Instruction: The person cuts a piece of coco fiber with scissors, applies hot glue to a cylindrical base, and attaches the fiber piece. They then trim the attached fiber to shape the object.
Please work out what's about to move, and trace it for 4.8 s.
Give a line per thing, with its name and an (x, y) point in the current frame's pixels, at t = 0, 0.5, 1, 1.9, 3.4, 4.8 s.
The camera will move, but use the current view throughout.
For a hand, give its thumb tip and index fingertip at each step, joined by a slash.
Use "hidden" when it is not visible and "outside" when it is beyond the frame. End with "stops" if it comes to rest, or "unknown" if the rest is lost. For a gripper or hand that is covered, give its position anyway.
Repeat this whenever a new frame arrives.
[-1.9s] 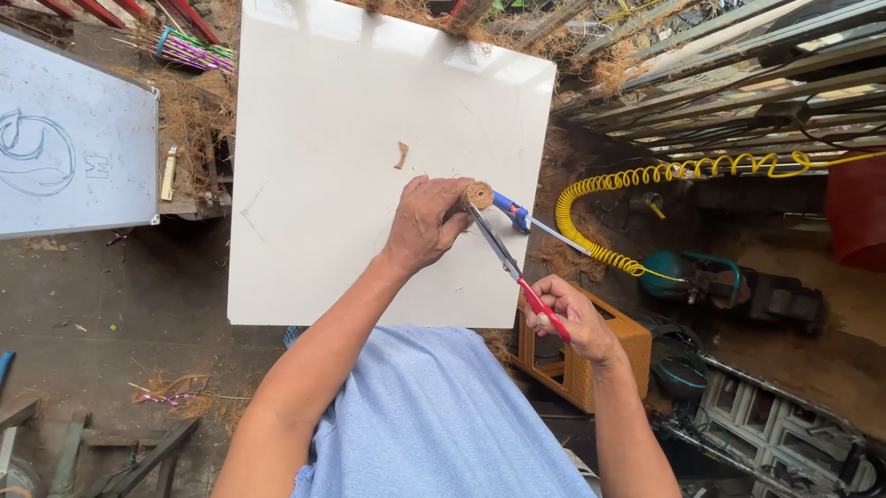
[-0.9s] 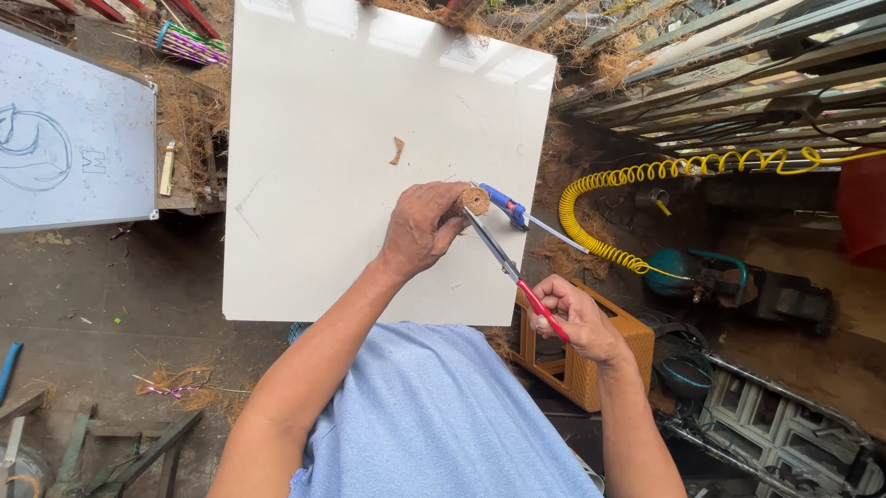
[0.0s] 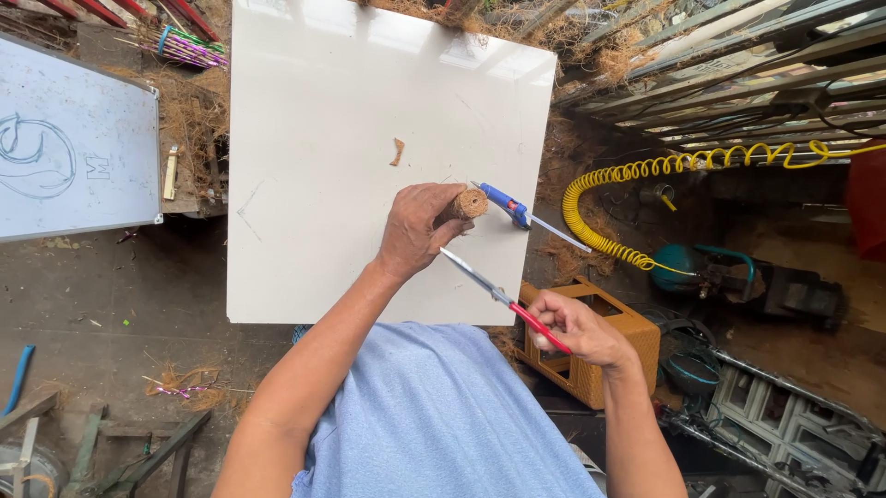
bottle-shaped base wrapped in coco fiber: (462, 209) (449, 209) (398, 256) (340, 251) (351, 262) (363, 253)
red-handled scissors: (500, 295) (483, 279) (465, 259) stops
left hand: (475, 223)/(468, 189) (466, 209)/(450, 183) (411, 199)/(392, 175) (365, 251)/(346, 231) (346, 298)/(349, 243) (363, 279)/(362, 263)
right hand: (528, 343)/(527, 328) (490, 320)/(493, 308) (461, 298)/(471, 289) (336, 263)/(340, 226) (358, 310)/(373, 294) (376, 284)/(372, 287)

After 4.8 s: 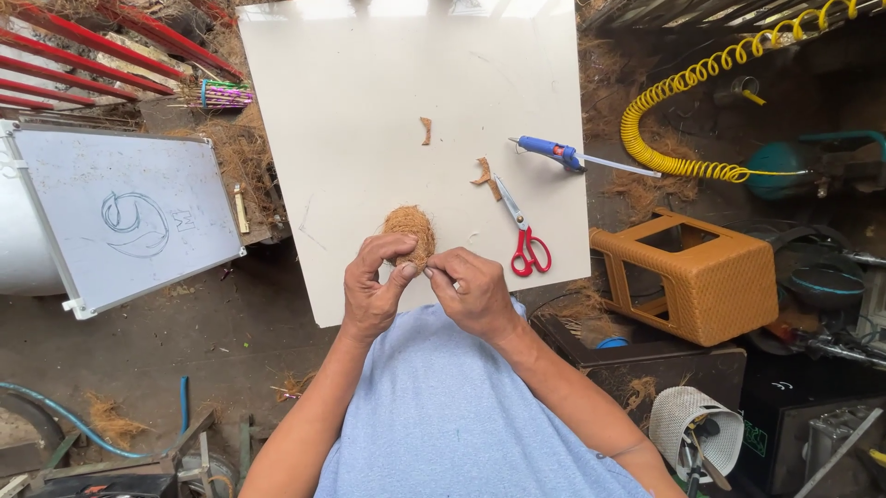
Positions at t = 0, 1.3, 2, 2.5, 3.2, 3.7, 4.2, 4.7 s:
bottle-shaped base wrapped in coco fiber: (410, 238) (399, 231) (412, 235) (407, 244) (398, 245) (410, 241) (434, 226) (437, 227)
left hand: (416, 263)/(412, 247) (360, 229)/(367, 215) (408, 252)/(399, 245) (417, 273)/(405, 240) (431, 287)/(414, 245) (434, 267)/(412, 244) (413, 262)/(407, 239) (415, 259)/(404, 244)
right hand: (430, 265)/(427, 269) (478, 242)/(475, 252) (414, 243)/(408, 235) (478, 230)/(470, 230) (485, 248)/(480, 257) (471, 248)/(466, 234) (466, 251)/(452, 240) (529, 252)/(535, 243)

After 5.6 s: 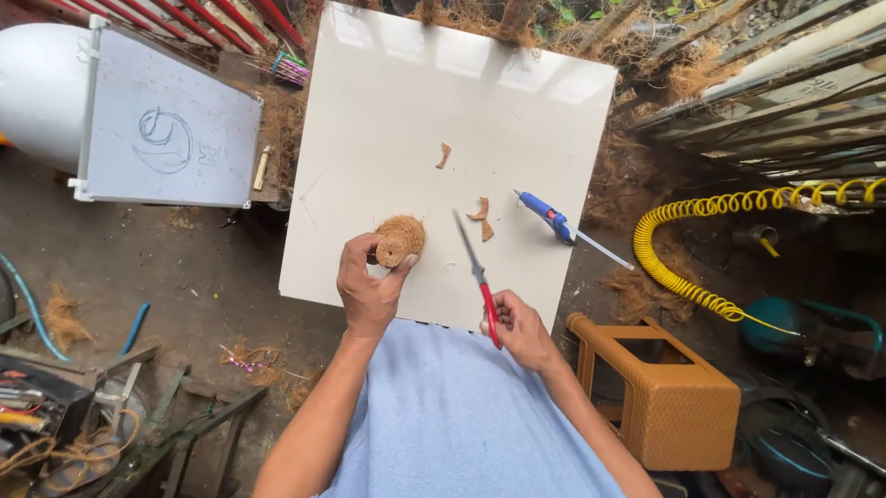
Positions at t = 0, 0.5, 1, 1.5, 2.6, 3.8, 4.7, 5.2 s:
bottle-shaped base wrapped in coco fiber: (397, 242) (396, 238) (393, 235) (388, 235) (411, 229) (394, 234) stops
red-handled scissors: (479, 274) (454, 290) (454, 286) (468, 296) (493, 315) (461, 291) (468, 283) (472, 281)
left hand: (416, 257)/(379, 241) (400, 251)/(386, 236) (399, 249)/(387, 238) (400, 245)/(376, 209) (410, 208)/(415, 228) (396, 258)/(383, 241) (404, 257)/(391, 237) (405, 256)/(394, 233)
right hand: (480, 327)/(485, 312) (468, 346)/(478, 327) (473, 338)/(480, 317) (497, 343)/(479, 334) (545, 361)/(512, 356) (472, 343)/(494, 326) (489, 335)/(497, 314) (495, 330)/(502, 313)

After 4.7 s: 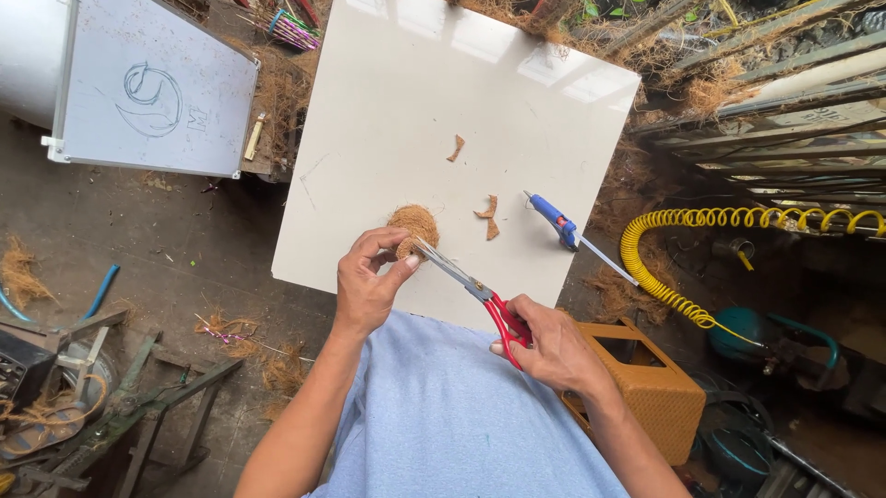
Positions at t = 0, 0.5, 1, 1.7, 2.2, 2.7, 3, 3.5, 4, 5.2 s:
bottle-shaped base wrapped in coco fiber: (411, 231) (415, 229) (422, 227) (429, 223) (434, 221) (433, 222) (435, 222) (437, 220) (433, 223) (423, 229)
red-handled scissors: (478, 289) (482, 286) (483, 281) (489, 279) (491, 271) (503, 267) (496, 271) (507, 265) (478, 299) (467, 310)
left hand: (419, 260)/(406, 238) (419, 259)/(409, 233) (422, 257)/(416, 206) (422, 255)/(425, 214) (423, 251)/(434, 210) (425, 250)/(435, 212) (426, 249)/(437, 211) (431, 246)/(441, 203) (431, 260)/(424, 229) (423, 264)/(420, 233)
right hand: (499, 346)/(506, 323) (504, 341)/(511, 323) (506, 334)/(510, 314) (515, 329)/(518, 311) (515, 320)/(520, 300) (524, 317)/(529, 297) (520, 321)/(525, 301) (517, 321)/(525, 306) (489, 358)/(500, 337) (472, 370)/(486, 349)

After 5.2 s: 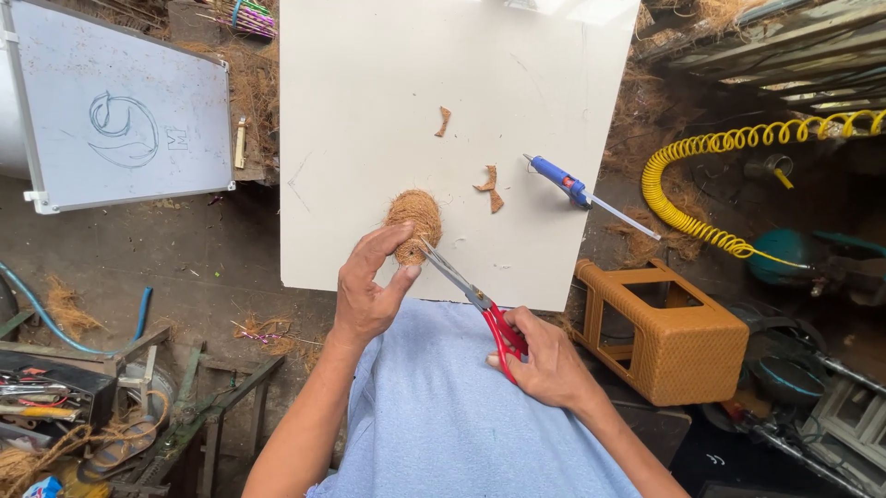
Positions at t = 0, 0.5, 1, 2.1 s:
red-handled scissors: (478, 297) (476, 297) (481, 302) (489, 222)
left hand: (420, 264)/(411, 232) (424, 268)/(408, 241) (441, 284)/(408, 240) (443, 272)/(434, 223)
right hand: (492, 359)/(503, 335) (486, 354)/(501, 335) (482, 361)/(499, 339) (490, 264)/(496, 256)

